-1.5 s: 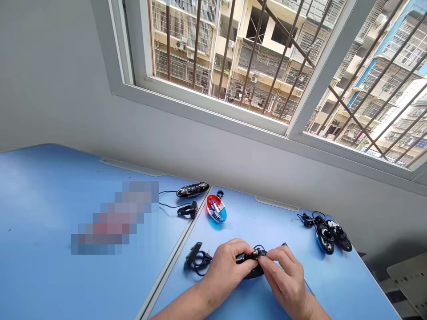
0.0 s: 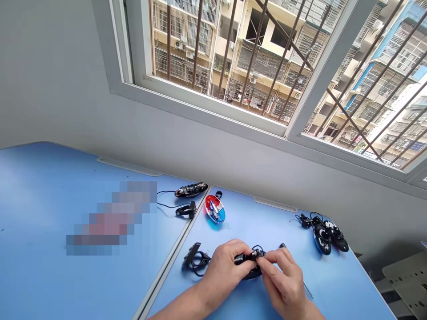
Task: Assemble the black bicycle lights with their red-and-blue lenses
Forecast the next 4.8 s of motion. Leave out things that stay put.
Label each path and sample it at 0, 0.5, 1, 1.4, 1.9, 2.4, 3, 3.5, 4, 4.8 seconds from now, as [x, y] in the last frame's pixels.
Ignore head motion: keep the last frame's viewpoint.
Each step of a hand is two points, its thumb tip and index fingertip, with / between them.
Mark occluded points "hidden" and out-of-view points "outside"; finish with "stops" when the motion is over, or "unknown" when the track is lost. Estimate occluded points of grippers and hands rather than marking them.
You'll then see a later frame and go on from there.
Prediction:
black-handled screwdriver: [296, 268] [296, 268] [296, 268] [296, 268] [296, 268] [287, 254] [293, 260] [276, 245] [274, 247] [266, 254]
right hand: [268, 267]/[257, 260] [267, 268]/[255, 261] [268, 268]/[256, 261] [268, 270]/[255, 261] [271, 266]/[259, 260] [285, 255]/[285, 260] [290, 246]/[286, 248] [283, 245]/[282, 245] [280, 248]/[279, 250] [274, 258]/[268, 257]

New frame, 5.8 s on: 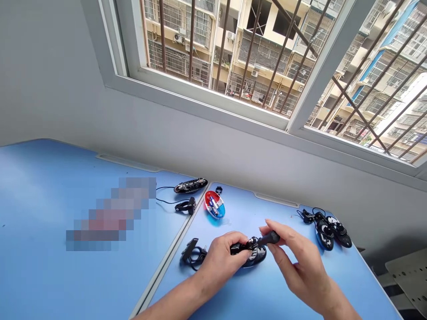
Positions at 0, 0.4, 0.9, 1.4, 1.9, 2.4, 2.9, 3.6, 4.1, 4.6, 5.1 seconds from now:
black-handled screwdriver: [264, 241] [265, 236] [266, 238] [268, 241] [268, 243] [268, 241] [268, 241] [272, 237] [269, 241] [272, 238] [271, 250]
right hand: [275, 245]/[269, 221] [277, 239]/[270, 219] [275, 239]/[270, 225] [277, 242]/[273, 230] [283, 245]/[274, 236] [280, 244]/[270, 225] [272, 241]/[268, 230] [274, 239]/[273, 229] [279, 243]/[270, 233] [271, 239]/[272, 230] [274, 258]/[261, 242]

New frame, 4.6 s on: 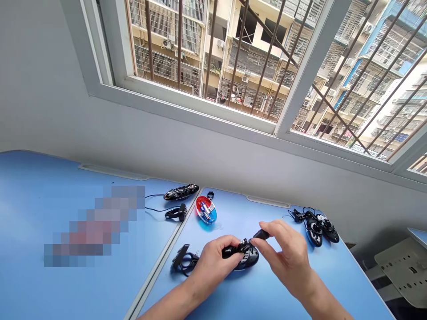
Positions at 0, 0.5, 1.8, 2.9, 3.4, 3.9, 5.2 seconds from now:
black-handled screwdriver: [258, 236] [257, 248] [256, 244] [257, 240] [258, 243] [257, 244] [256, 249]
right hand: [258, 238]/[257, 229] [261, 256]/[248, 242] [254, 247]/[249, 237] [257, 243]/[256, 236] [267, 247]/[257, 239] [258, 247]/[251, 235] [261, 254]/[250, 243]

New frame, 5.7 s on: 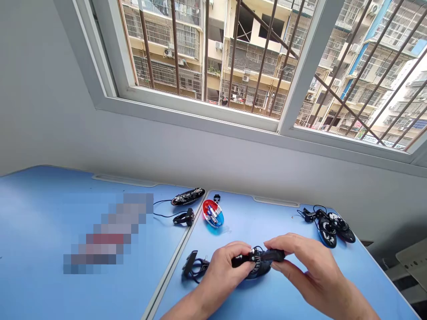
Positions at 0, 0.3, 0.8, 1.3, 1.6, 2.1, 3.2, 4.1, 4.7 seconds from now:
right hand: [276, 261]/[267, 252] [273, 258]/[264, 250] [266, 256]/[259, 250] [265, 255]/[264, 255] [268, 260]/[254, 248] [272, 261]/[259, 260] [275, 262]/[258, 249] [265, 257]/[269, 265] [266, 258]/[266, 257]

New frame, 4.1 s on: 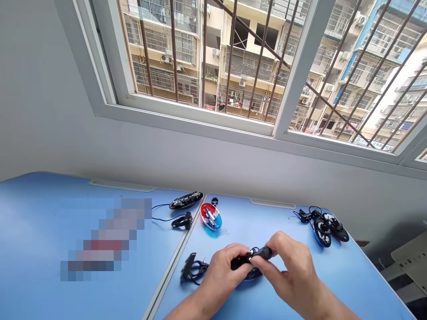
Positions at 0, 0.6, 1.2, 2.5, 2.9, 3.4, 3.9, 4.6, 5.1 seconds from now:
black-handled screwdriver: [263, 253] [263, 252] [261, 260] [262, 255] [261, 257] [263, 254] [263, 263] [262, 255] [266, 259]
right hand: [260, 254]/[264, 262] [262, 255]/[262, 255] [264, 263]/[252, 253] [266, 256]/[256, 258] [262, 257]/[258, 259] [262, 255]/[260, 256] [261, 269]/[255, 265] [266, 259]/[253, 250] [272, 260]/[260, 258]

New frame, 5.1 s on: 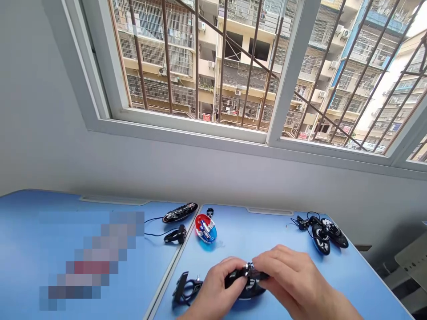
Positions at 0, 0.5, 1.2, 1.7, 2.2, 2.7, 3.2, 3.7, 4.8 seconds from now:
black-handled screwdriver: [258, 274] [258, 268] [257, 269] [254, 274] [255, 266] [257, 270] [268, 259] [318, 273] hidden
left hand: [243, 280]/[253, 280] [246, 279]/[251, 281] [246, 280]/[250, 281] [246, 280]/[250, 282] [247, 280]/[250, 281] [247, 280]/[250, 281] [244, 280]/[250, 281] [241, 299]/[250, 267] [245, 299]/[254, 260]
right hand: [264, 274]/[251, 273] [260, 270]/[260, 277] [264, 271]/[252, 268] [255, 275]/[247, 276] [254, 270]/[256, 273] [256, 277]/[253, 276] [265, 258]/[271, 263] [324, 281]/[321, 275] [264, 316]/[256, 254]

